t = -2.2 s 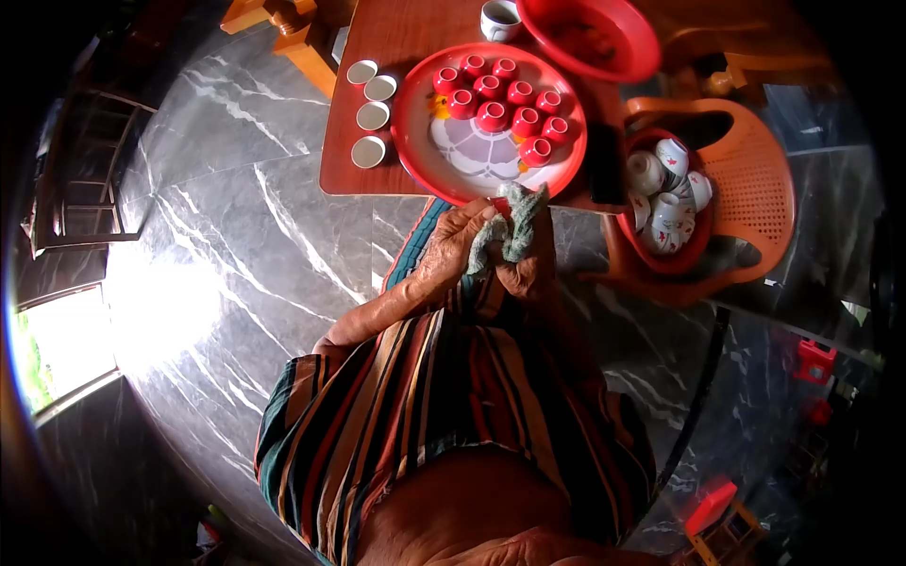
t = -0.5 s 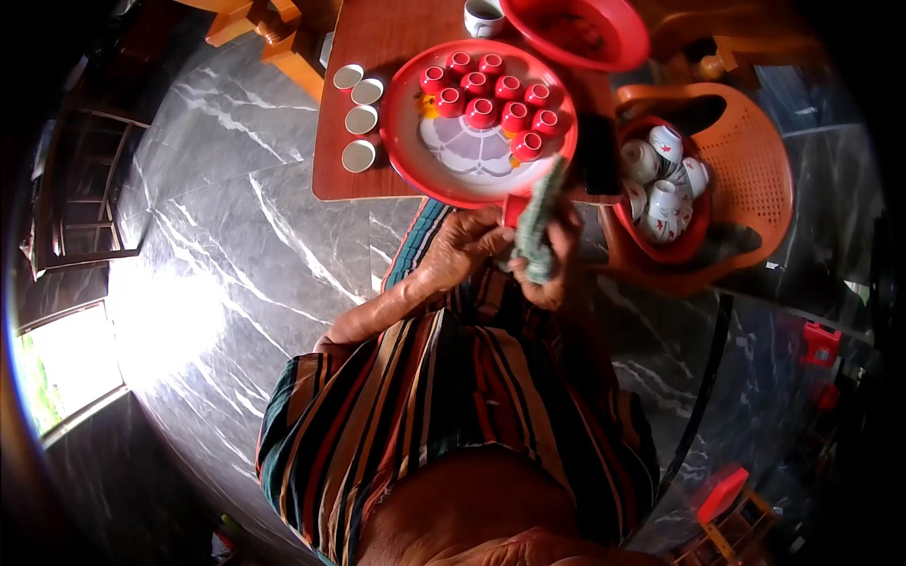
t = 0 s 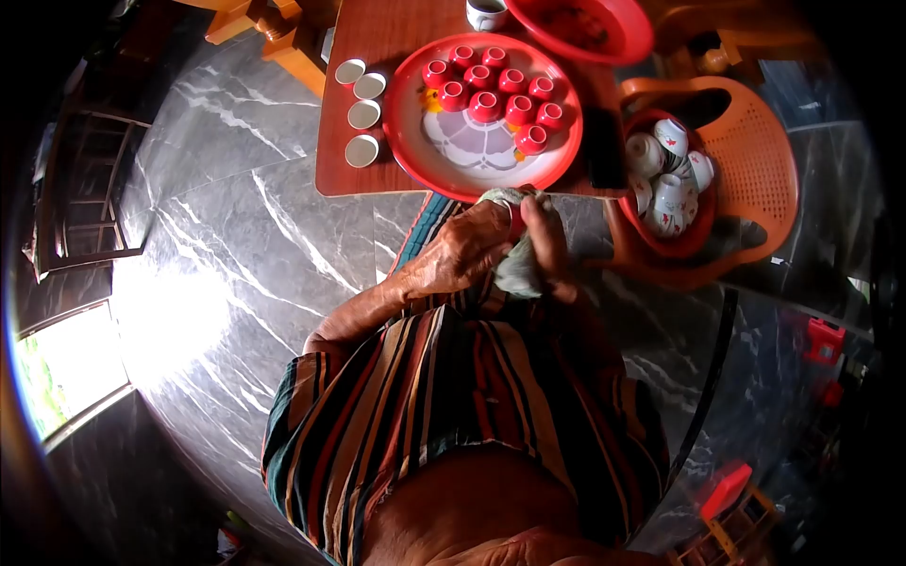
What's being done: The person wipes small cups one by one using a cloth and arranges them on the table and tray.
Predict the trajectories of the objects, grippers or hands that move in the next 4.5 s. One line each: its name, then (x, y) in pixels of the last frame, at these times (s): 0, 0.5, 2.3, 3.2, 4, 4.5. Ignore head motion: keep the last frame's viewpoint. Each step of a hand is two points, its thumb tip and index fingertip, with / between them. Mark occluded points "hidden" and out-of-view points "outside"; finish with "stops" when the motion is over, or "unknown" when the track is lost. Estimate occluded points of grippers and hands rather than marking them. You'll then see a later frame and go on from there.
pale green cloth: (518, 248) (505, 224) (528, 235) (525, 228) (516, 224) (516, 235)
small red cup: (515, 222) hidden hidden hidden hidden (501, 248)
left hand: (506, 254)/(511, 237) (492, 236)/(505, 209) (516, 256)/(524, 245) (504, 206)/(509, 194) (507, 219)/(512, 206) (504, 214)/(519, 211)
right hand: (512, 218)/(511, 198) (491, 221)/(512, 190) (515, 209)/(525, 202) (551, 193)/(532, 192) (538, 215)/(550, 192) (507, 237)/(508, 204)

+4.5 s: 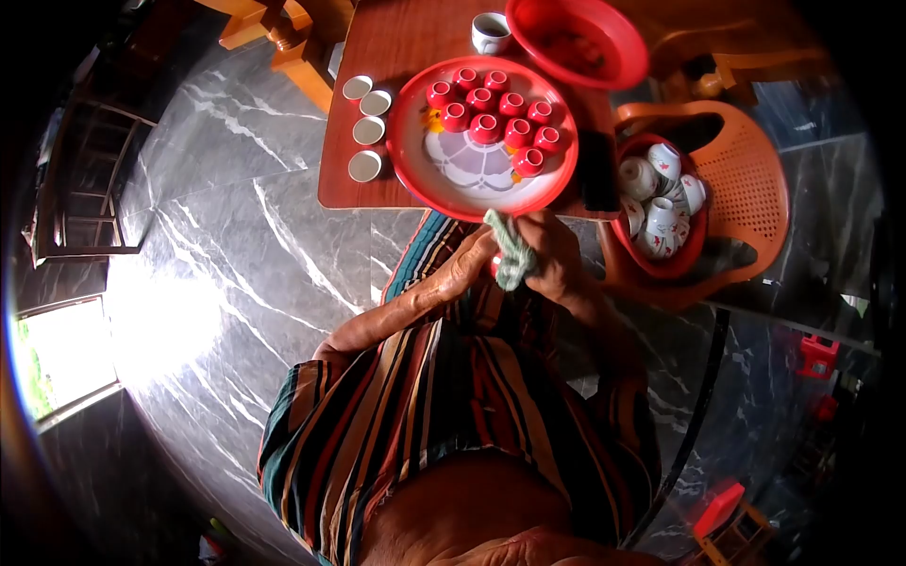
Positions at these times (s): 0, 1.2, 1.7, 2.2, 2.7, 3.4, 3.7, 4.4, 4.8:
pale green cloth: (511, 252) (521, 225) (532, 236) (517, 238) (524, 269) (527, 241) (519, 300) (521, 240) (515, 292)
small red cup: (497, 265) (499, 235) (510, 237) (494, 242) (511, 240) (499, 244) (513, 257) (496, 247) (510, 253)
left hand: (500, 232)/(515, 229) (499, 249)/(497, 217) (500, 245)/(496, 222) (496, 249)/(505, 214) (502, 269)/(506, 222) (501, 274)/(496, 216) (501, 283)/(515, 231) (498, 273)/(496, 220) (501, 281)/(500, 223)
right hand: (503, 253)/(505, 222) (502, 225)/(506, 205) (511, 228)/(516, 212) (497, 243)/(507, 213) (504, 237)/(502, 223) (497, 242)/(500, 216) (504, 249)/(496, 233) (494, 246)/(503, 214) (503, 243)/(495, 226)

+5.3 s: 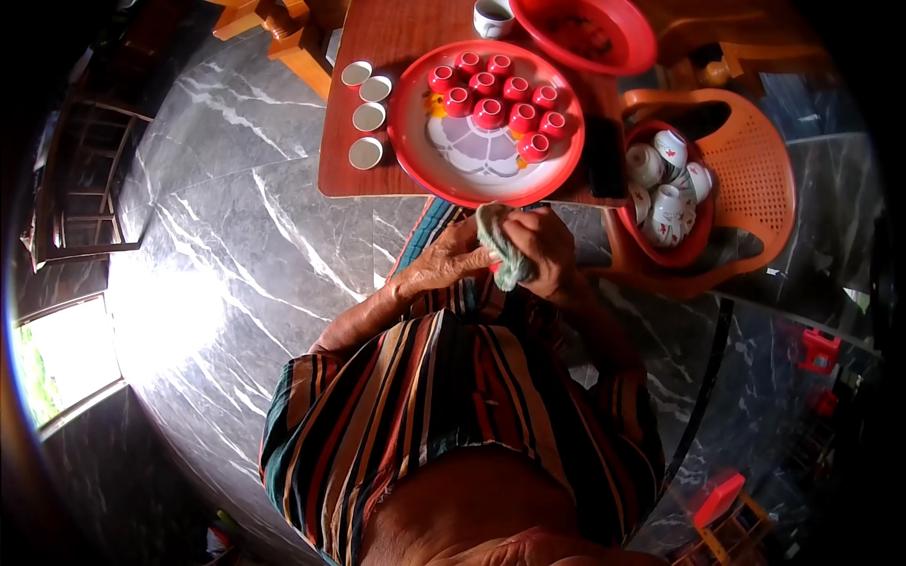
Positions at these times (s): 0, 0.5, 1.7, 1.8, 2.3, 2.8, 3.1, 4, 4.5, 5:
pale green cloth: (503, 248) (517, 287) (515, 272) (528, 236) (514, 234) (512, 289) (517, 233) (507, 285) (501, 248) (537, 215)
small red cup: (494, 260) (512, 244) (505, 234) (501, 233) (490, 242) (505, 242) (494, 244) (506, 230) (485, 255) (477, 203)
left hand: (499, 256)/(502, 225) (503, 272)/(516, 218) (501, 263)/(500, 208) (501, 262)/(498, 209) (497, 251)/(501, 212) (497, 263)/(510, 216) (495, 242)/(494, 232) (495, 253)/(515, 213) (493, 236)/(505, 210) (453, 186)/(479, 188)
right hand: (498, 253)/(503, 225) (497, 243)/(494, 223) (497, 243)/(492, 222) (497, 239)/(503, 214) (491, 245)/(501, 212) (501, 245)/(486, 237) (492, 242)/(498, 217) (498, 240)/(493, 222) (491, 250)/(501, 221) (511, 217)/(517, 195)

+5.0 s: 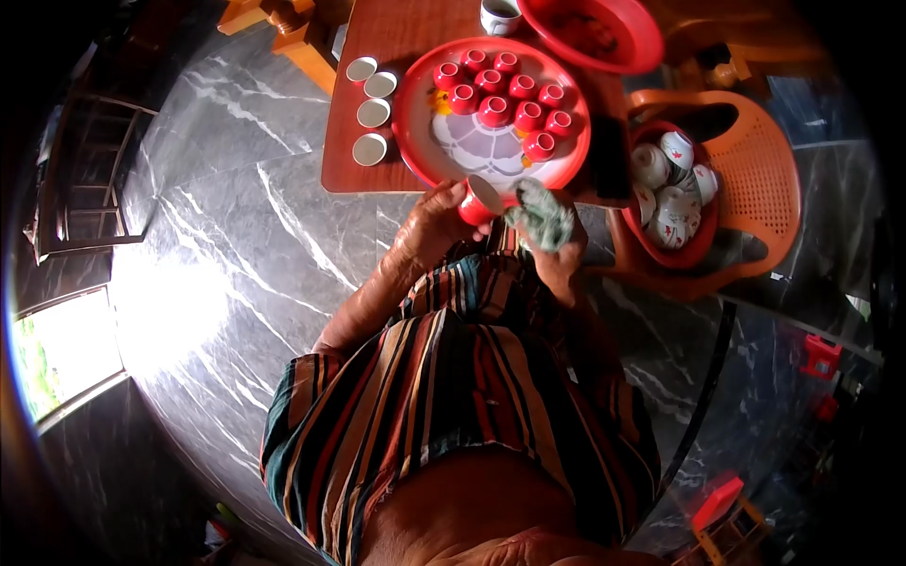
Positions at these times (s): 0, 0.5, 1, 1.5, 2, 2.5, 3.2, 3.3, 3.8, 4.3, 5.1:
pale green cloth: (541, 215) (517, 228) (490, 268) (519, 232) (492, 270) (480, 267) (545, 231) (551, 215) (509, 226) (518, 283) (523, 230)
small red cup: (480, 202) (485, 207) (476, 227) (489, 210) (483, 231) (474, 227) (476, 206) (483, 212) (497, 240) (511, 229) (508, 241)
left hand: (456, 185)/(483, 187) (484, 204)/(491, 188) (461, 184)/(488, 213) (491, 211)/(493, 196) (469, 191)/(493, 220) (461, 193)/(488, 202) (450, 179)/(483, 196) (455, 180)/(488, 202) (493, 214)/(505, 215) (498, 256)/(515, 216) (506, 241)/(508, 214)
right hand: (515, 217)/(521, 195) (490, 226)/(497, 203) (481, 266)/(485, 236) (501, 223)/(508, 213) (487, 258)/(495, 246) (477, 274)/(483, 243) (518, 241)/(518, 206) (518, 231)/(519, 188) (494, 228)/(507, 213) (503, 232)/(494, 212) (498, 238)/(507, 210)

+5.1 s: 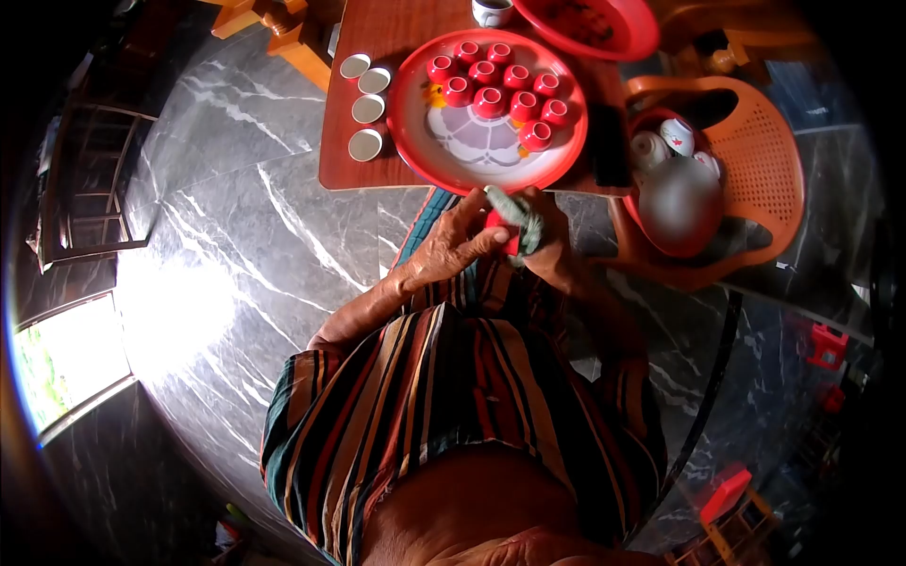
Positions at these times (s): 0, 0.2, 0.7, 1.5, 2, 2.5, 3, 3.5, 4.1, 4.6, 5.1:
pale green cloth: (518, 219) (513, 273) (517, 232) (513, 275) (512, 238) (508, 265) (525, 226) (511, 234) (506, 245) (521, 250) (557, 207)
small red cup: (503, 231) (511, 223) (498, 238) (507, 223) (493, 252) (498, 217) (399, 87) (396, 41) (403, 38) (394, 46) (394, 46)
small red cup: (535, 136) (535, 136) (535, 136) (535, 136) (535, 136) (535, 136) (535, 136) (535, 136) (535, 136) (537, 130) (529, 224)
left hand: (500, 231)/(503, 203) (503, 248)/(510, 206) (500, 231)/(507, 210) (501, 256)/(512, 202) (494, 222)/(507, 236) (493, 241)/(504, 190) (418, 97)/(393, 77) (412, 48)/(386, 31) (418, 41)/(406, 22) (541, 153)/(549, 121) (539, 190)/(543, 203)
right hand: (494, 228)/(501, 199) (495, 231)/(495, 207) (510, 236)/(514, 214) (497, 244)/(496, 216) (501, 238)/(499, 219) (492, 217)/(485, 201) (531, 245)/(527, 215) (538, 255)/(530, 227) (534, 248)/(516, 228) (551, 258)/(530, 244) (556, 222)/(548, 188)

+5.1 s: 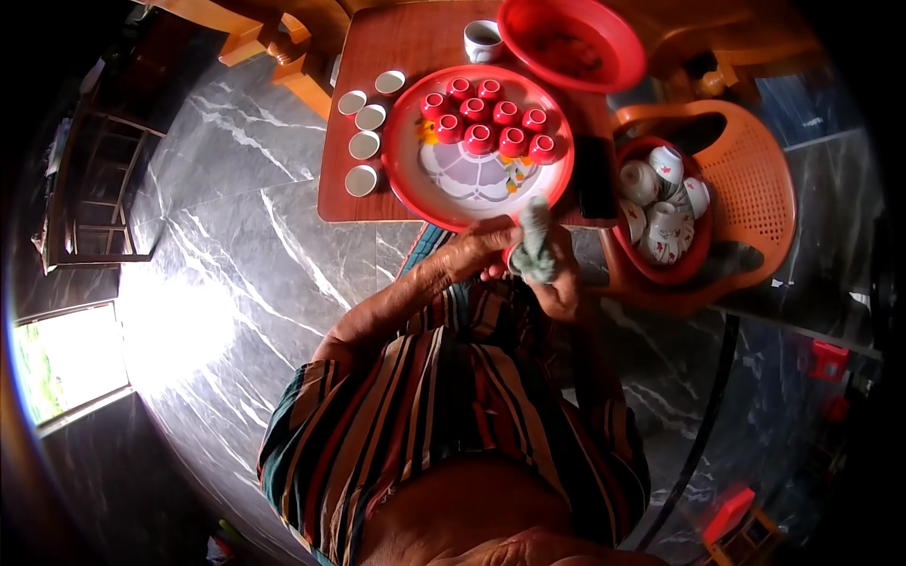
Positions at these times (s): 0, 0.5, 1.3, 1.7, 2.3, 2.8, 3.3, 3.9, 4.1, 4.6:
pale green cloth: (532, 243) (529, 270) (525, 257) (518, 308) (516, 255) (511, 311) (513, 262) (514, 315) (527, 263) (498, 303)
small red cup: (510, 259) (522, 249) (511, 275) (526, 267) (501, 273) (513, 267) (496, 287) (515, 263) (498, 274) (501, 264)
left hand: (518, 227)/(524, 239) (522, 275)/(517, 231) (521, 269)/(522, 257) (516, 293)/(525, 248) (511, 279)/(508, 232) (506, 291)/(514, 239) (506, 269)/(508, 249) (508, 287)/(504, 250) (501, 272)/(494, 255) (495, 294)/(500, 243)
right hand: (531, 258)/(524, 226) (514, 247)/(521, 229) (510, 271)/(516, 242) (515, 261)/(508, 251) (507, 268)/(510, 241) (511, 251)/(507, 246) (501, 273)/(507, 252) (519, 254)/(512, 250) (511, 262)/(519, 243) (491, 265)/(497, 236)

